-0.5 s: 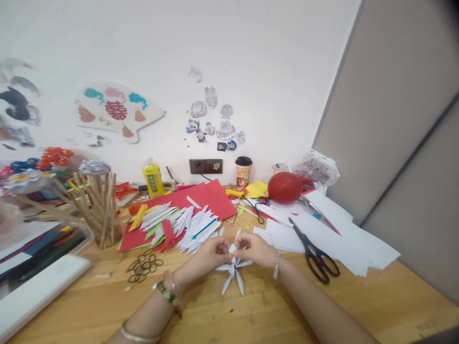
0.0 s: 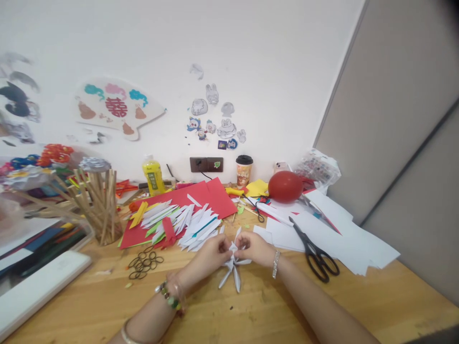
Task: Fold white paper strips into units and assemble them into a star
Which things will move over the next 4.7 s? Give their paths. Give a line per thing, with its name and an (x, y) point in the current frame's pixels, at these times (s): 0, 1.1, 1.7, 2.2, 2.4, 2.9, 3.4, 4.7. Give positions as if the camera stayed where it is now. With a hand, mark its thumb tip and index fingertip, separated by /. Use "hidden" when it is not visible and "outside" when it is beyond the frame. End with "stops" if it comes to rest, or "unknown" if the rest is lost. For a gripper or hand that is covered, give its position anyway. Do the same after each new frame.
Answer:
white folded paper star: (233, 259) (232, 259) (230, 260) (228, 262) (228, 262) (226, 262) (225, 260) (227, 246)
right hand: (232, 257)/(237, 249) (232, 249)/(230, 251) (233, 249)/(226, 250) (233, 252)/(225, 255) (231, 253)/(224, 257) (228, 255)/(221, 257) (230, 252)/(220, 253) (230, 246)/(232, 248)

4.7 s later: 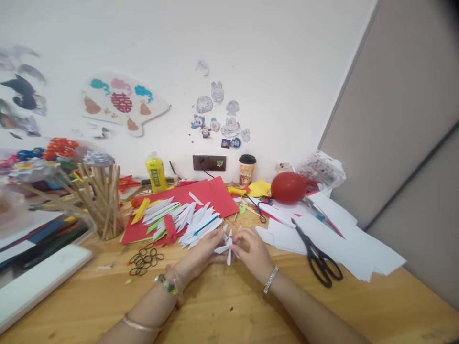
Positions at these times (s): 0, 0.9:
left hand: (228, 232)/(229, 240) (234, 247)/(236, 244)

